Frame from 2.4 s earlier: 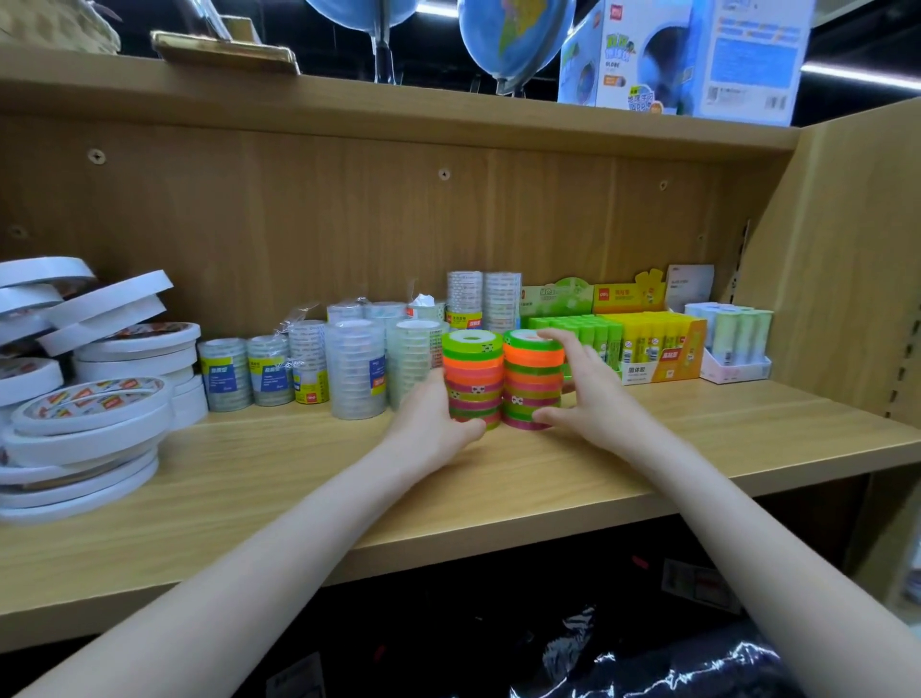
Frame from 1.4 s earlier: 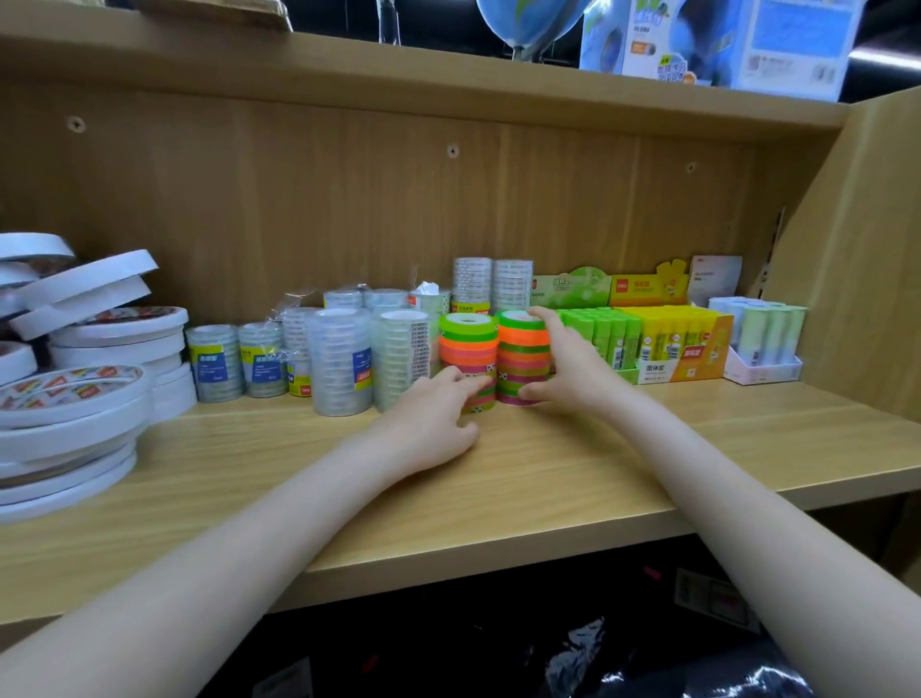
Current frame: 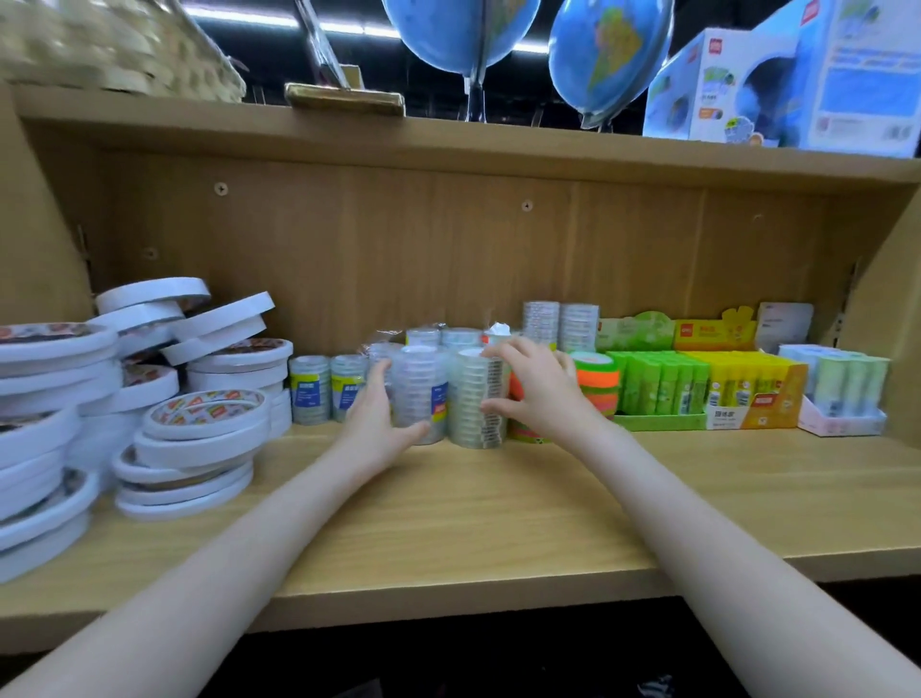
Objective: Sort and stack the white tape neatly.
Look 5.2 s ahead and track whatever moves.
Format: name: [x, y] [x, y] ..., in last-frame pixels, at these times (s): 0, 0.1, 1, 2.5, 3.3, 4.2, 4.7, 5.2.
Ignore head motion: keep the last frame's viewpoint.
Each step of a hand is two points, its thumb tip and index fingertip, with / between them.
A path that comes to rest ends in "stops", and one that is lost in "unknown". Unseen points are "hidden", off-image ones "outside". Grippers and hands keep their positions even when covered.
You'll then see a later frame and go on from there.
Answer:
thin white tape roll: [204, 412] [204, 412] [205, 413] [352, 471] stops
pair of white tape rolls: [50, 357] [50, 357] [50, 357] [48, 360] [275, 351] [359, 445] [356, 447] [352, 449]
white tape roll: [203, 442] [203, 442] [203, 442] [203, 442] [203, 442] [203, 442] [201, 431] [223, 432]
left hand: [430, 423]/[390, 354] [429, 423]/[389, 353] [153, 502]/[147, 432] outside outside [73, 456]/[106, 427] outside outside
right hand: [477, 398]/[479, 349] [477, 398]/[480, 347] [222, 463]/[217, 402] [245, 395]/[252, 359] [267, 392]/[276, 383] [307, 447]/[316, 436] [222, 457]/[217, 450] [68, 388]/[45, 378]

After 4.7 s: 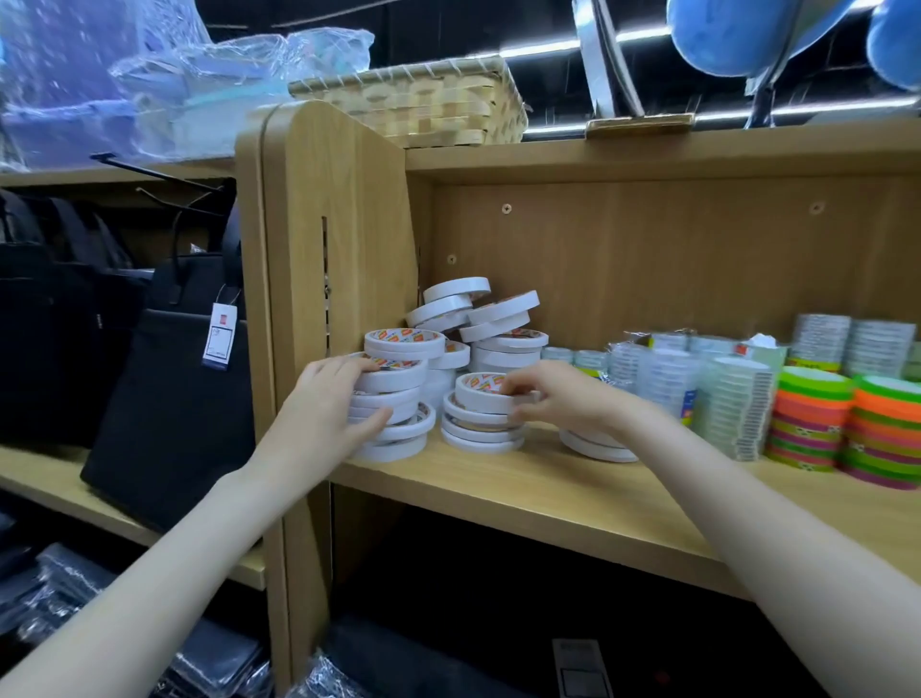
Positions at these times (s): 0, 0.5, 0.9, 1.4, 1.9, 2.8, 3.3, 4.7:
white tape roll: [404, 344] [398, 345] [547, 324] [619, 404] [614, 407] [607, 412] stops
white tape roll: [492, 391] [505, 395] [505, 395] [505, 395] [498, 396] [605, 377] [610, 394] [610, 394]
stack of thin white tape rolls: [481, 429] [481, 429] [481, 429] [481, 429] [481, 429] [481, 429] [489, 428] [509, 452]
white tape roll: [450, 353] [450, 353] [450, 353] [450, 353] [450, 353] [450, 353] [450, 353] [432, 338]
bunch of thin white tape rolls: [391, 414] [391, 414] [391, 414] [391, 414] [391, 414] [391, 414] [391, 414] [370, 406]
left hand: [388, 405]/[379, 355] [393, 402]/[381, 362] [430, 394]/[435, 369] [471, 427]/[481, 406] [404, 413]/[411, 382] [395, 408]/[392, 360] [387, 423]/[389, 378] [384, 398]/[375, 345]
right hand: [510, 413]/[504, 408] [425, 348]/[411, 340] [582, 341]/[569, 336] [627, 437]/[615, 424] [522, 415]/[503, 389] [616, 394]/[641, 391] [502, 441]/[493, 436] [446, 346]/[455, 341]

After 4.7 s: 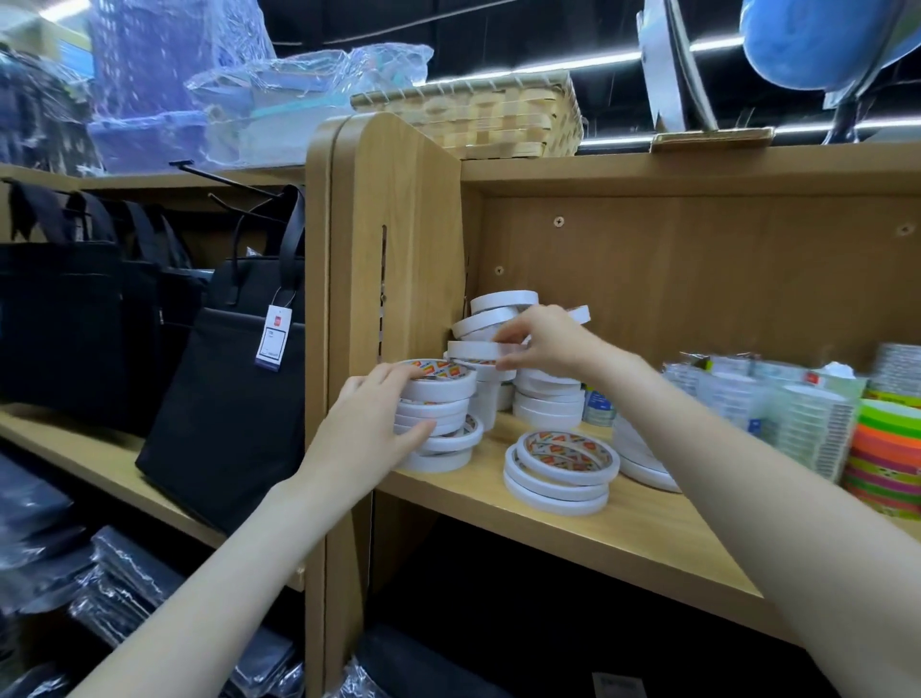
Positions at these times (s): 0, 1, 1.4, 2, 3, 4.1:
white tape roll: [436, 379] [547, 337] [558, 424] stops
white tape roll: [436, 458] [436, 458] [436, 458] [436, 458] [432, 446] [413, 443]
bunch of thin white tape rolls: [436, 419] [431, 423] [427, 426] [444, 401] [561, 376] [689, 409]
left hand: [435, 408]/[427, 354] [423, 409]/[420, 380] [389, 412]/[392, 378] [405, 447]/[393, 394] [429, 434]/[416, 386] [519, 414]/[529, 395]
right hand: [496, 358]/[504, 354] [577, 339]/[566, 336] [523, 384]/[509, 373] [460, 414]/[468, 404] [576, 411]/[608, 394] [640, 394]/[623, 374]

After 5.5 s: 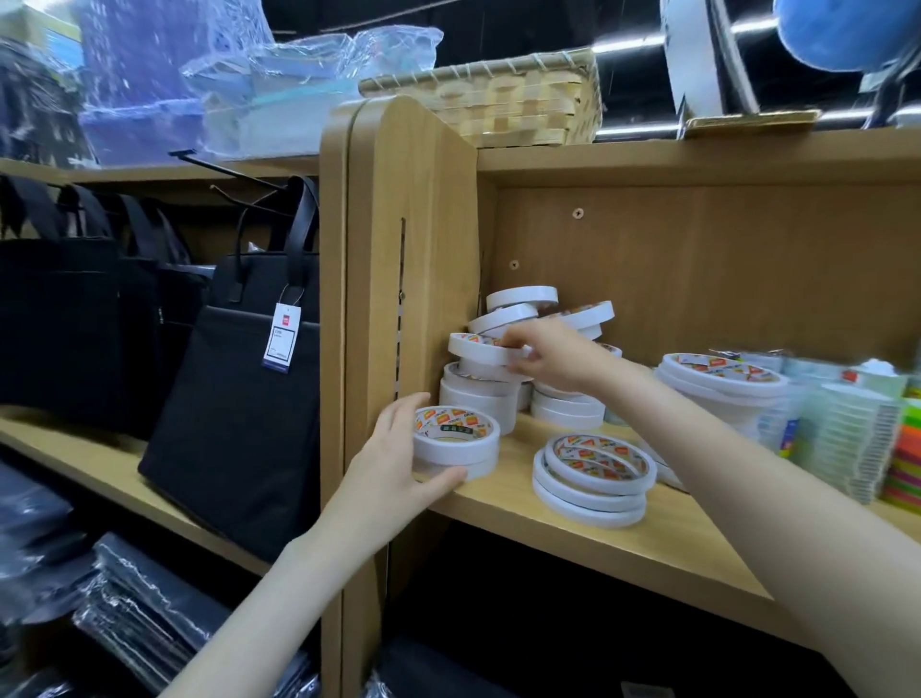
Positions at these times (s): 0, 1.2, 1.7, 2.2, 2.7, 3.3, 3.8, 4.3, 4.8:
white tape roll: [486, 348] [460, 398] [453, 403] stops
white tape roll: [494, 370] [469, 431] [465, 437] stops
white tape roll: [455, 433] [449, 455] stops
pair of white tape rolls: [583, 318] [553, 336] [556, 332] [598, 296] [571, 377] [593, 416] stops
white tape roll: [521, 298] [521, 298] [521, 298] [521, 298] [521, 298] [526, 329] [524, 319] [528, 303] [561, 271]
pair of white tape rolls: [501, 319] [501, 319] [501, 319] [501, 319] [501, 319] [508, 332] [511, 338] [520, 332] [513, 344]
left hand: [466, 463]/[434, 379] [445, 397]/[445, 361] [512, 358]/[507, 359] [506, 373]/[476, 386] [511, 370]/[504, 386] [496, 347]/[495, 335] [498, 338]/[494, 322] [506, 352]/[518, 321] [490, 347]/[495, 345]
right hand: [509, 362]/[503, 354] [524, 338]/[518, 320] [566, 337]/[552, 323] [601, 303]/[591, 286] [579, 383]/[574, 369] [533, 324]/[521, 309] [535, 335]/[528, 307] [533, 307]/[526, 301] [563, 282]/[560, 271]

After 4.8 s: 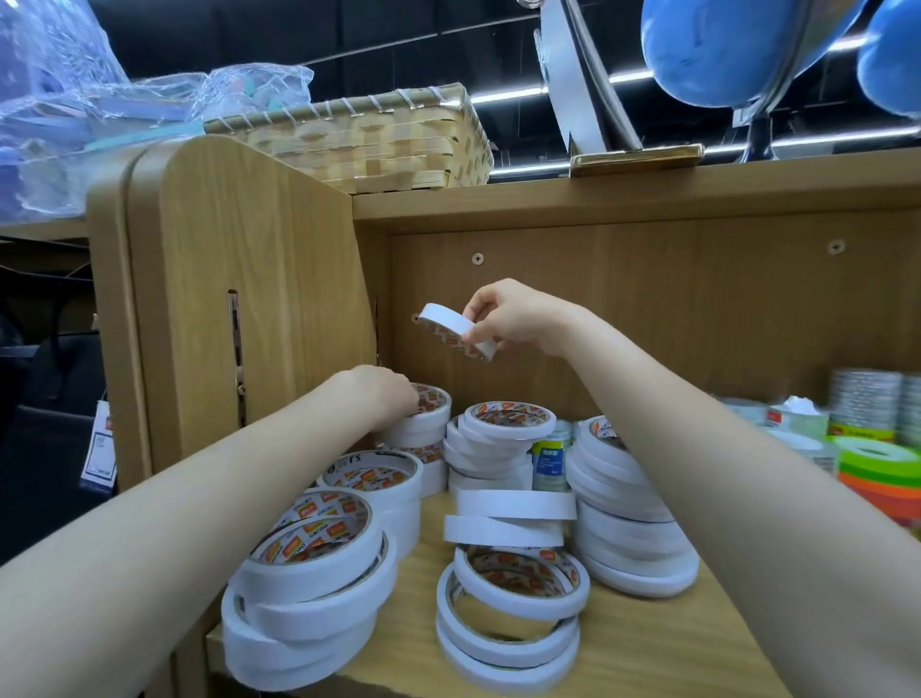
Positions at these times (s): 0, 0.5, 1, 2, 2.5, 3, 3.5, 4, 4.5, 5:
white tape roll: [308, 544] [308, 544] [308, 544] [308, 544] [308, 544] [308, 544] [308, 544] [308, 544] [325, 520] [314, 520]
white tape roll: [322, 597] [322, 597] [322, 597] [322, 597] [322, 597] [322, 597] [322, 597] [322, 597] [340, 568] [322, 570]
white tape roll: [458, 330] [439, 363] [431, 385] [426, 408] [420, 419] [410, 414] [406, 414] [405, 421] stops
pair of white tape rolls: [417, 414] [416, 413] [406, 424] [423, 437] [419, 442] [409, 438] [405, 438] stops
thin white tape roll with green print: [370, 474] [370, 474] [370, 474] [370, 474] [370, 474] [370, 474] [370, 474] [364, 481] [398, 479] [404, 379]
left hand: [392, 421]/[401, 414] [386, 414]/[396, 410] [369, 415]/[380, 401] [415, 449]/[409, 429] [427, 440]/[423, 421] [391, 424]/[395, 408] [385, 419]/[391, 403] [371, 482]/[350, 474] [324, 639]/[318, 576] [341, 577]/[348, 555]
right hand: [464, 339]/[460, 327] [464, 374]/[455, 363] [458, 387]/[443, 375] [487, 458]/[473, 409] [453, 435]/[464, 399] [440, 452]/[426, 410] [425, 440]/[424, 407] [406, 528]/[393, 496] [429, 512]/[434, 500] [421, 399]/[417, 393]

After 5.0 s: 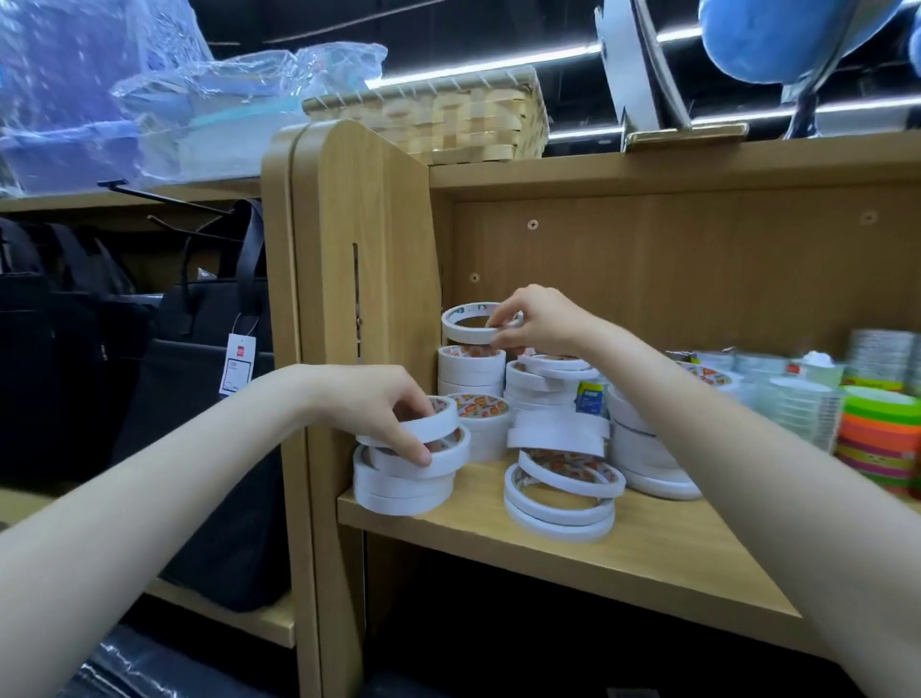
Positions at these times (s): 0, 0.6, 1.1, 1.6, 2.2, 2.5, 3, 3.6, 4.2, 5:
white tape roll: [417, 420] [422, 419] [421, 423] [478, 315] [475, 324] stops
white tape roll: [424, 456] [424, 456] [415, 457] [473, 335] [474, 340] stops
white tape roll: [401, 482] [401, 482] [405, 483] [423, 449] [451, 331] [474, 274] [481, 293] [472, 296] stops
white tape roll: [401, 501] [401, 501] [401, 505] [420, 475] [444, 357] [469, 296] [470, 307] [471, 311] stops
thin white tape roll with green print: [479, 322] [468, 353] stops
left hand: [442, 458]/[440, 449] [404, 427]/[421, 424] [386, 522]/[392, 455] [388, 513]/[402, 459] [430, 370]/[423, 332] [442, 322]/[442, 286] [464, 356]/[445, 308] [468, 356]/[458, 314] [456, 358]/[455, 338] [481, 440]/[477, 408]
right hand: [490, 341]/[485, 337] [464, 398]/[442, 385] [448, 464]/[445, 441] [488, 347]/[492, 320] [491, 323]/[495, 318] [551, 303]/[540, 283] [487, 307]/[502, 296] [473, 309]/[508, 274] [518, 336]/[521, 315] [566, 384]/[562, 375]

